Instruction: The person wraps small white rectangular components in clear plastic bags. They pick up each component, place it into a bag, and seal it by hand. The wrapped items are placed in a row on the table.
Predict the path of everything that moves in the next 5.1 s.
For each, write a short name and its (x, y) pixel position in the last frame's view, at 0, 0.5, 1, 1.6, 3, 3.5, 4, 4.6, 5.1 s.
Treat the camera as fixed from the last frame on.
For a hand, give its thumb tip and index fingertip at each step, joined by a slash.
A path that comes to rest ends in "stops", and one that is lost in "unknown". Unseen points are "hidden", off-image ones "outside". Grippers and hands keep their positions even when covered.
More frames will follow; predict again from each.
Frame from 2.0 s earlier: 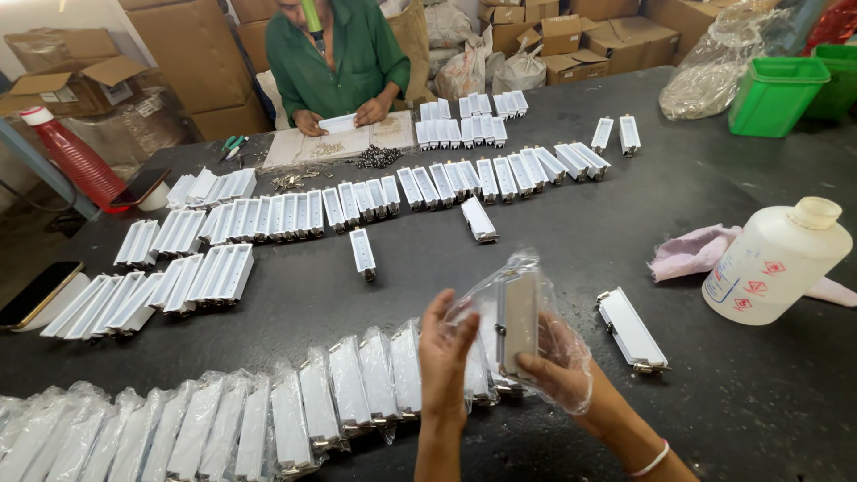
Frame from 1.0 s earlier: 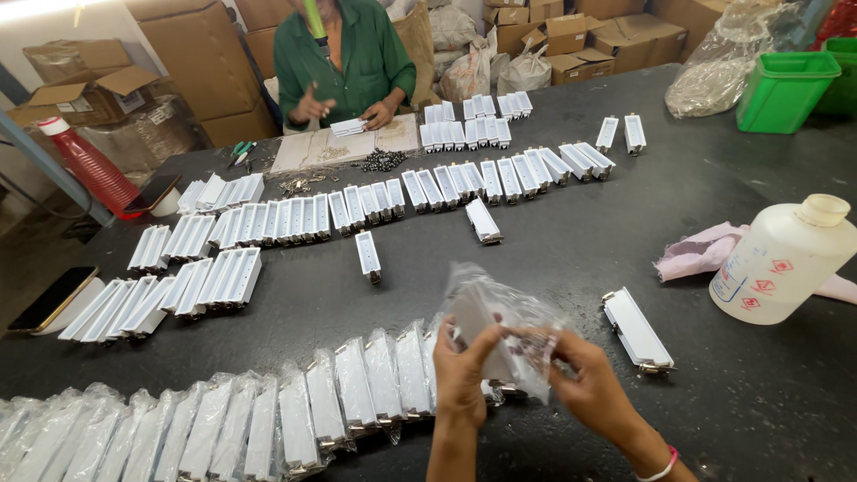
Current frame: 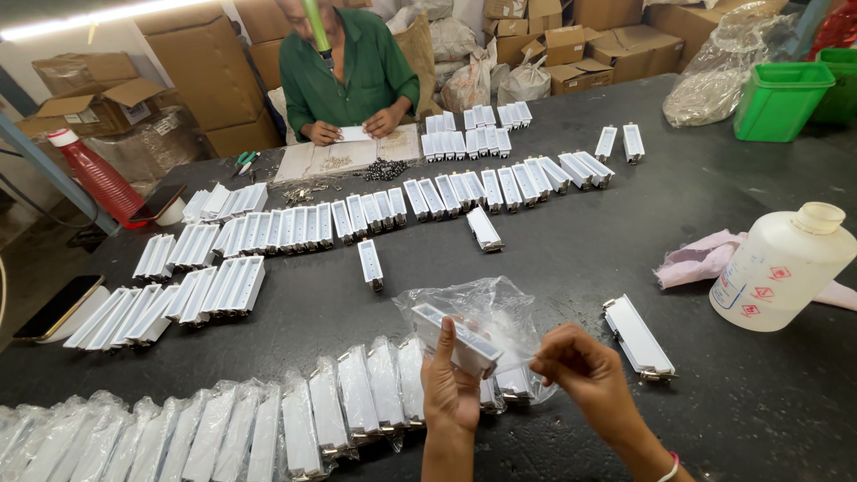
white rectangular component: (457, 339) (451, 339) (509, 334) (535, 378) (539, 407) (508, 379) (506, 378) (519, 387) (532, 391)
clear plastic bag: (478, 332) (466, 323) (518, 315) (518, 370) (533, 395) (519, 361) (520, 360) (531, 366) (542, 371)
left hand: (451, 329)/(448, 325) (446, 332)/(450, 324) (488, 334)/(464, 314) (515, 344)/(512, 345) (525, 351)/(553, 355) (485, 328)/(510, 332) (485, 322)/(503, 339) (514, 333)/(524, 333) (534, 339)/(533, 334)
right hand: (536, 368)/(541, 362) (513, 376)/(507, 350) (554, 339)/(549, 314) (555, 334)/(536, 322) (564, 350)/(541, 341) (558, 350)/(563, 310) (534, 394)/(533, 369) (551, 345)/(566, 338) (557, 341)/(580, 345)

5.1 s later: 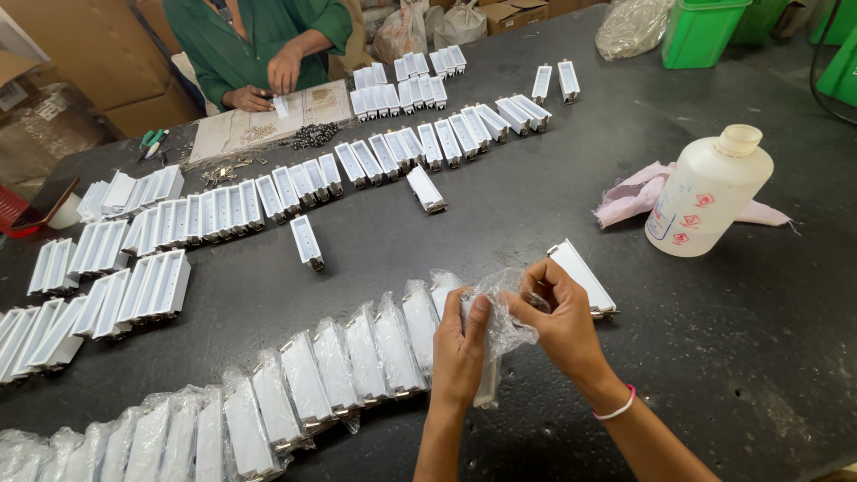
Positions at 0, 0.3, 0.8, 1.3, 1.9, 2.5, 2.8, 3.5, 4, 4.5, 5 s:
white rectangular component: (485, 351) (482, 352) (477, 354) (476, 357) (473, 365) (471, 366) (477, 370) (486, 380) (485, 380) (497, 363) (491, 369)
clear plastic bag: (493, 329) (487, 332) (485, 337) (477, 345) (484, 348) (486, 351) (492, 354) (506, 363) (500, 364) (503, 353) (490, 361)
left hand: (481, 299)/(482, 293) (465, 299)/(482, 297) (467, 297)/(481, 304) (453, 299)/(486, 299) (467, 310)/(497, 300) (478, 312)/(493, 326) (494, 321)/(493, 335) (533, 353)/(500, 336) (489, 328)/(491, 329) (513, 381)/(489, 319) (490, 341)/(473, 315)
right hand: (504, 297)/(527, 297) (504, 306)/(503, 295) (498, 311)/(492, 298) (492, 316)/(487, 291) (497, 321)/(484, 292) (496, 315)/(480, 304) (505, 309)/(484, 304) (516, 322)/(500, 305) (529, 322)/(494, 308) (522, 312)/(515, 300) (513, 313)/(506, 305)

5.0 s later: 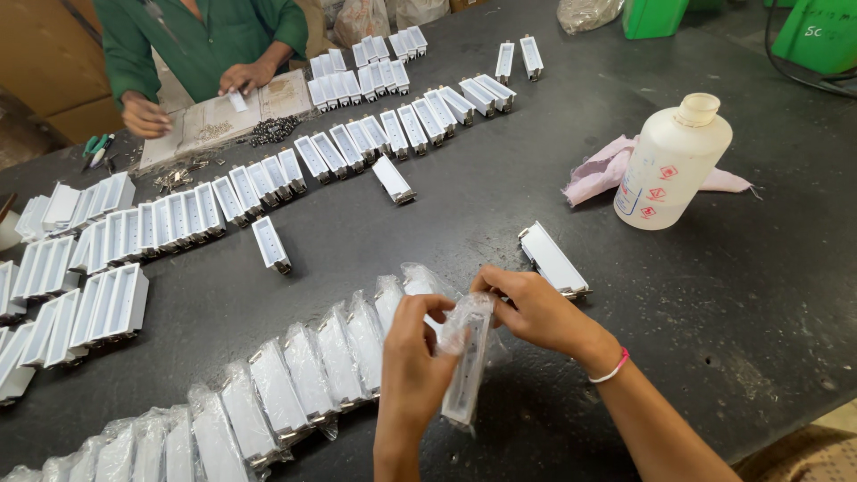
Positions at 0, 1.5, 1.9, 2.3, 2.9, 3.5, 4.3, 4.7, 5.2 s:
white rectangular component: (467, 361) (449, 382) (441, 370) (448, 365) (455, 348) (456, 352) (459, 367) (468, 316) (458, 317)
clear plastic bag: (466, 353) (451, 373) (439, 360) (440, 355) (447, 340) (449, 342) (451, 353) (464, 308) (456, 312)
left hand: (465, 333)/(446, 308) (434, 313)/(423, 318) (416, 306)/(404, 312) (400, 309)/(388, 310) (422, 320)/(403, 294) (432, 313)/(431, 311) (451, 325)/(428, 289) (475, 311)/(458, 282) (465, 316)/(442, 285)
right hand: (487, 302)/(479, 295) (457, 315)/(447, 308) (444, 343)/(443, 307) (452, 329)/(446, 302) (458, 314)/(456, 290) (460, 319)/(454, 298) (463, 338)/(453, 311) (490, 324)/(472, 288) (484, 329)/(468, 293)

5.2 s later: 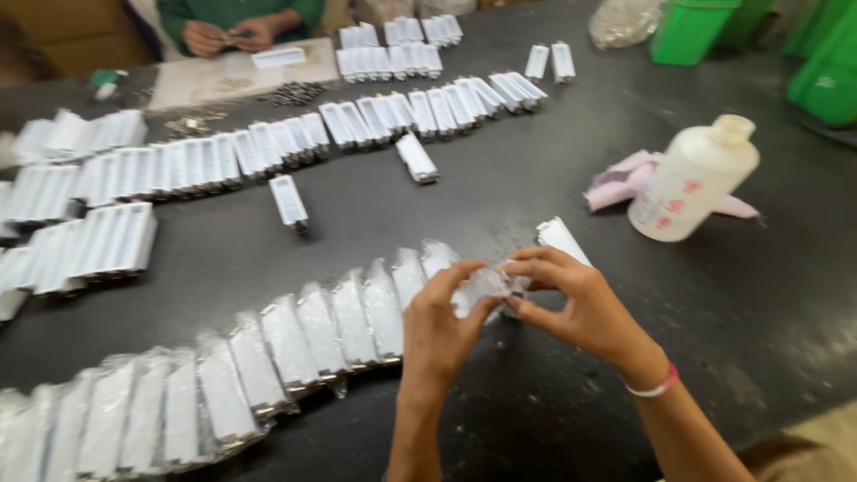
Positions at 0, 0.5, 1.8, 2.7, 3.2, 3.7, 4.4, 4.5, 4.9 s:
white rectangular component: (491, 292) (510, 297) (519, 287) (504, 339) (496, 346) (487, 307) (484, 331) (483, 337) (484, 342)
clear plastic bag: (490, 287) (509, 290) (521, 280) (507, 329) (496, 335) (485, 299) (483, 324) (483, 330) (484, 335)
left hand: (500, 291)/(481, 259) (497, 288)/(490, 270) (529, 294)/(519, 248) (524, 293)/(521, 295) (499, 293)/(511, 282) (475, 288)/(486, 264) (486, 287)/(497, 277) stops
right hand: (514, 307)/(503, 270) (531, 294)/(527, 259) (533, 299)/(532, 275) (537, 292)/(536, 284) (537, 297)/(528, 278) (480, 343)/(486, 294) (516, 319)/(520, 271) (514, 302)/(516, 258) (508, 289)/(498, 281)

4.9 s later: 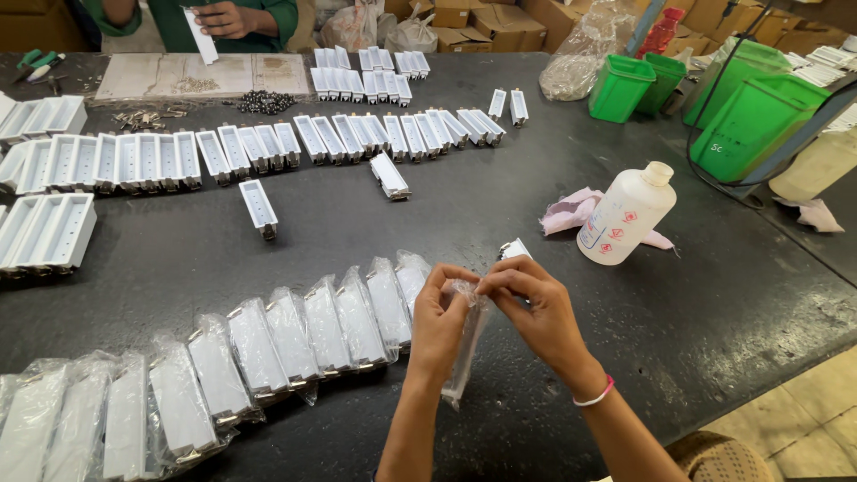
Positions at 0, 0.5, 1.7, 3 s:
white rectangular component: (463, 344) (467, 342) (484, 319) (492, 294)
clear plastic bag: (463, 337) (467, 337) (484, 316) (493, 290)
left hand: (466, 293)/(473, 283) (481, 296)/(482, 302) (495, 322)/(504, 314) (422, 269)/(421, 253)
right hand: (487, 293)/(478, 285) (494, 295)/(497, 277) (512, 306)/(503, 293) (496, 297)/(522, 259)

